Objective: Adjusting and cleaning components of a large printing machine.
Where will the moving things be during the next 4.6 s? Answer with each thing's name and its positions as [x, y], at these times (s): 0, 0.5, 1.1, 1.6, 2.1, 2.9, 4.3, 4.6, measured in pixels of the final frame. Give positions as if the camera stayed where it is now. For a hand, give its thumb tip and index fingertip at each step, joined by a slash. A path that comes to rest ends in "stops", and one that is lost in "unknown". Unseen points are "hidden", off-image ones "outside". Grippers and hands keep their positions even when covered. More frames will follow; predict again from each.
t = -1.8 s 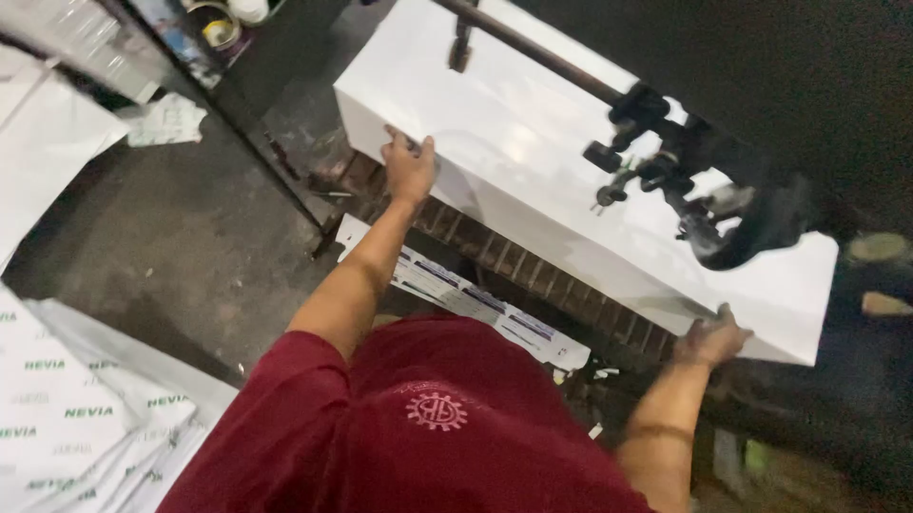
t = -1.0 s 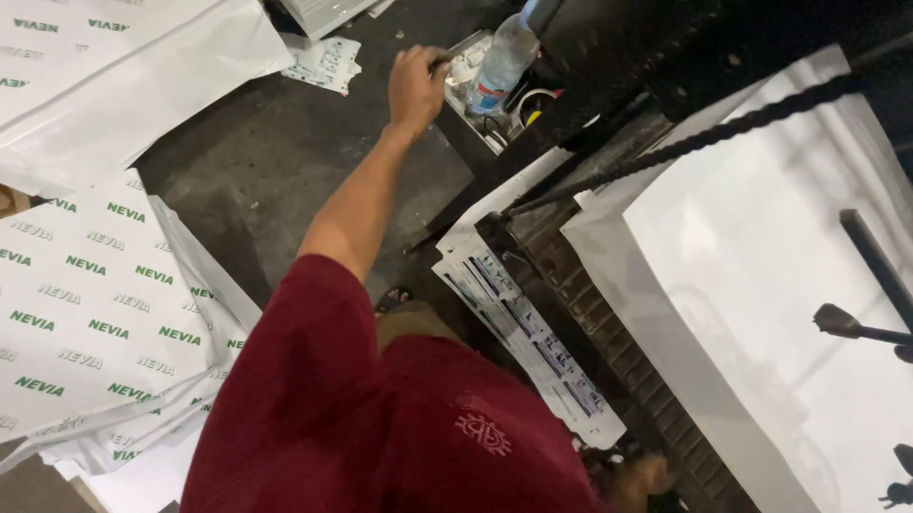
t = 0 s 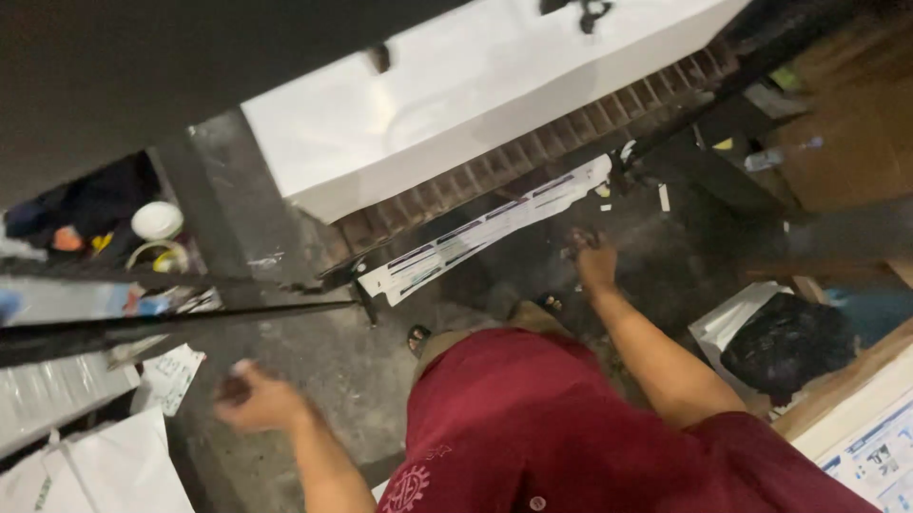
white rubber suction disc: [240, 369] [625, 238] [743, 94] [756, 42] [723, 61] [718, 64] [805, 46] [815, 50]
left hand: [241, 363]/[234, 379] [616, 241]/[609, 230] [639, 70]/[646, 69] outside outside outside [725, 38]/[742, 34] [592, 37]/[597, 31]
right hand: [576, 235]/[576, 227] [645, 254]/[642, 236] [747, 85]/[746, 67] [765, 44]/[758, 31] [734, 62]/[723, 53] [726, 67]/[720, 56] [794, 60]/[828, 52] [803, 60]/[840, 54]

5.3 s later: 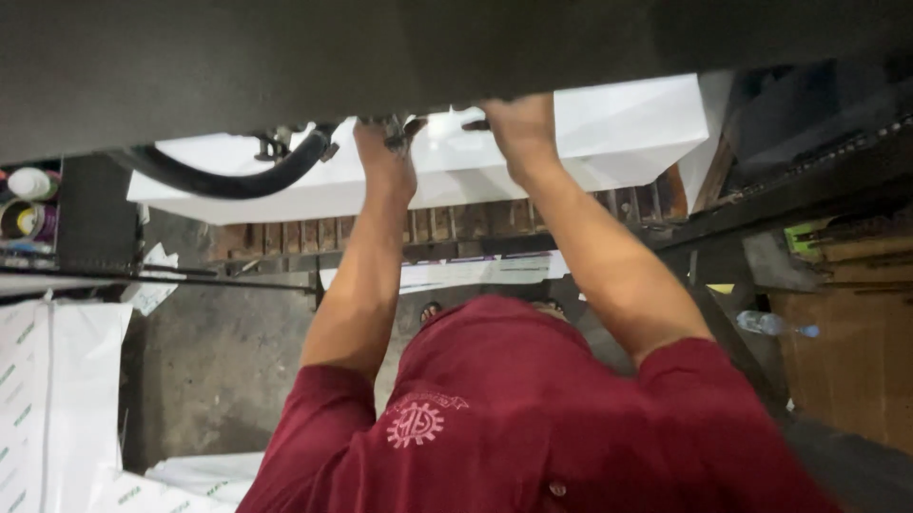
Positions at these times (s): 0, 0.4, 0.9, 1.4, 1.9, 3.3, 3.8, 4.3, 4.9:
left hand: [410, 117]/[404, 110] [370, 79]/[383, 77] [388, 100]/[390, 94] [405, 61]/[421, 61] [424, 81]/[412, 57] [342, 91]/[355, 92] [346, 93]/[354, 83] [348, 93]/[359, 77] [394, 96]/[391, 80]
right hand: [473, 90]/[473, 85] [434, 60]/[436, 69] [453, 42]/[447, 54] [455, 44]/[445, 35] [440, 47]/[437, 41] [365, 59]/[366, 62] [378, 67]/[376, 73] [392, 64]/[392, 56] [403, 75]/[403, 70]

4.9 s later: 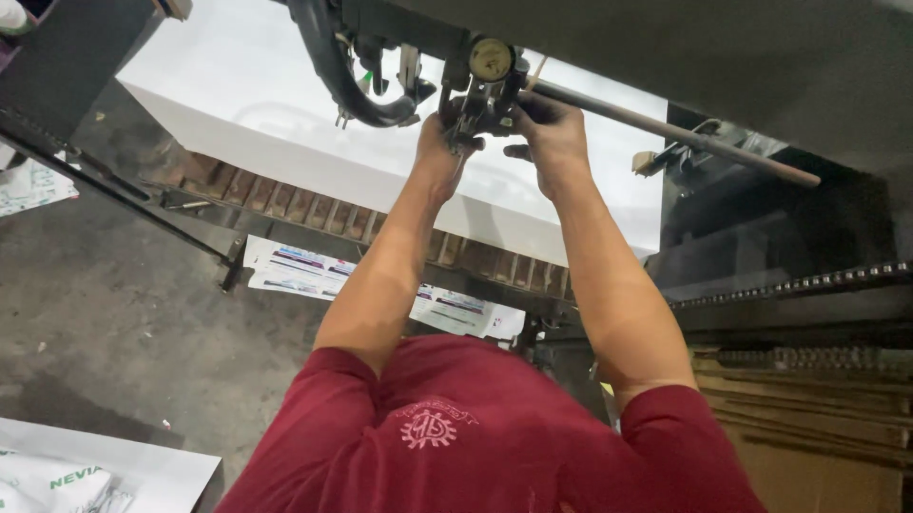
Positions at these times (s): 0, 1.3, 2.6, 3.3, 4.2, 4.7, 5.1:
white rubber suction disc: hidden [525, 163] [563, 250] stops
left hand: [473, 119]/[474, 105] [521, 164]/[520, 159] [355, 312]/[356, 302] [77, 409]/[83, 410] [128, 323]/[126, 321] [155, 77]/[153, 72] [211, 26]/[212, 22]
right hand: [509, 108]/[506, 103] [530, 166]/[532, 161] [436, 313]/[441, 305] [251, 334]/[250, 318] [196, 249]/[198, 240] [235, 245]/[234, 236] [314, 257]/[315, 247]

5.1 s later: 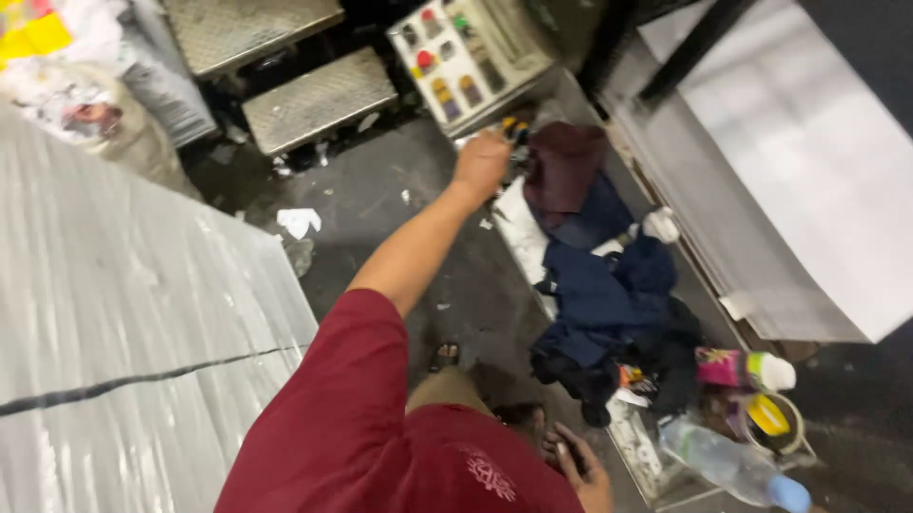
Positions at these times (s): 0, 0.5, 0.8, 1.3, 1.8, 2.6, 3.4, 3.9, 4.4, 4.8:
left hand: [496, 154]/[498, 151] [546, 215]/[539, 213] [564, 387]/[565, 388] outside outside outside outside outside outside outside
right hand: [558, 438]/[554, 421] [518, 444]/[525, 424] outside/[504, 498] outside outside outside outside outside outside outside

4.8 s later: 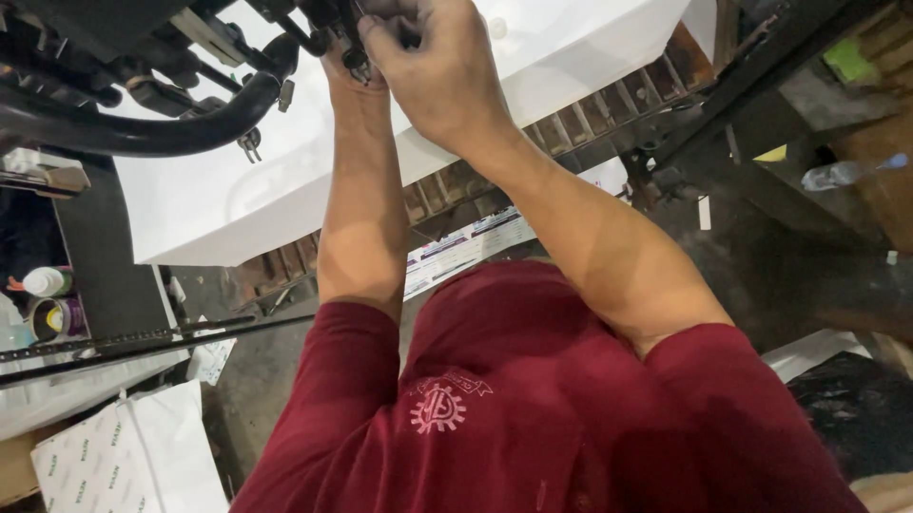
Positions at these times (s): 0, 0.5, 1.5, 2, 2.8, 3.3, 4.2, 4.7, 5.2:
white rubber suction disc: [496, 27] [496, 27] [496, 27] [496, 27] [496, 27] [496, 27] [497, 94] [498, 132] [515, 190]
L-shaped hex key: hidden hidden [404, 70] [430, 70] [445, 80] [491, 34] [570, 21] stops
brass suction nozzle: hidden hidden hidden hidden hidden [311, 48] [443, 96] [476, 123] [493, 193]
left hand: [386, 19]/[403, 6] [326, 13]/[368, 17] [306, 3]/outside [261, 22]/outside [274, 43]/[292, 6] [293, 62]/[310, 23] [423, 95]/[431, 98] [471, 139]/[462, 115] [502, 205]/[489, 177]
right hand: [366, 22]/[357, 23] [364, 19]/[369, 35] [423, 100]/[414, 84] [446, 105]/[437, 87] [457, 108]/[451, 95] [500, 63]/[497, 52] [495, 36]/[492, 30] [508, 131]/[503, 118] [525, 187]/[520, 173]

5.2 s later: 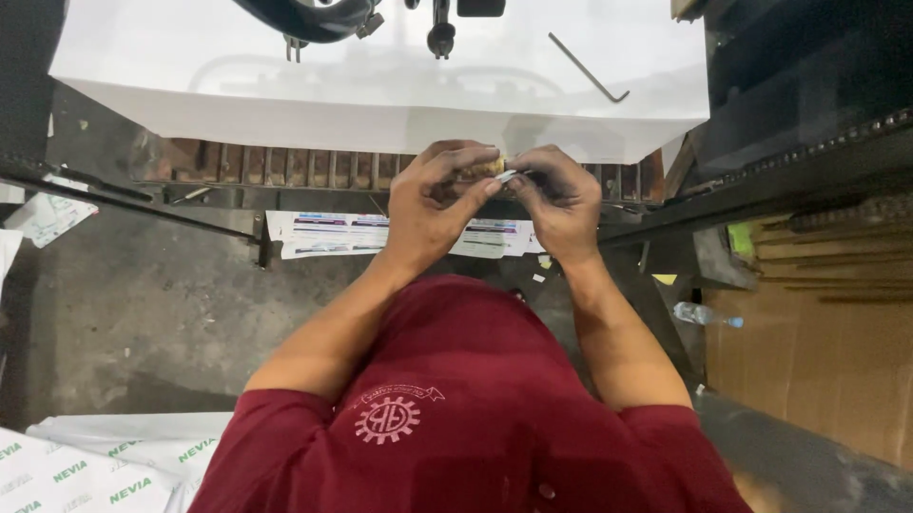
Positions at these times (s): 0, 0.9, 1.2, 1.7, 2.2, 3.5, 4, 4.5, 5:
white rubber suction disc: [506, 175] [474, 203] [462, 215] [457, 225] [454, 228] [450, 196] [451, 151] [478, 188] [476, 186]
brass suction nozzle: [489, 168] [462, 195] [452, 209] [454, 217] [445, 224] [453, 201] [461, 160] [480, 200] [480, 199]
left hand: [493, 183]/[492, 151] [470, 209]/[475, 177] [458, 216]/[468, 193] [463, 231]/[446, 207] [460, 238]/[433, 235] [440, 202]/[464, 186] [444, 151]/[459, 151] [473, 176]/[483, 188] [474, 182]/[478, 194]
right hand: [510, 179]/[514, 163] [484, 200]/[488, 195] [477, 203]/[482, 202] [472, 208]/[478, 204] [472, 211]/[475, 206] [477, 190]/[468, 191] [486, 167]/[475, 149] [491, 190]/[486, 174] [493, 192]/[484, 177]

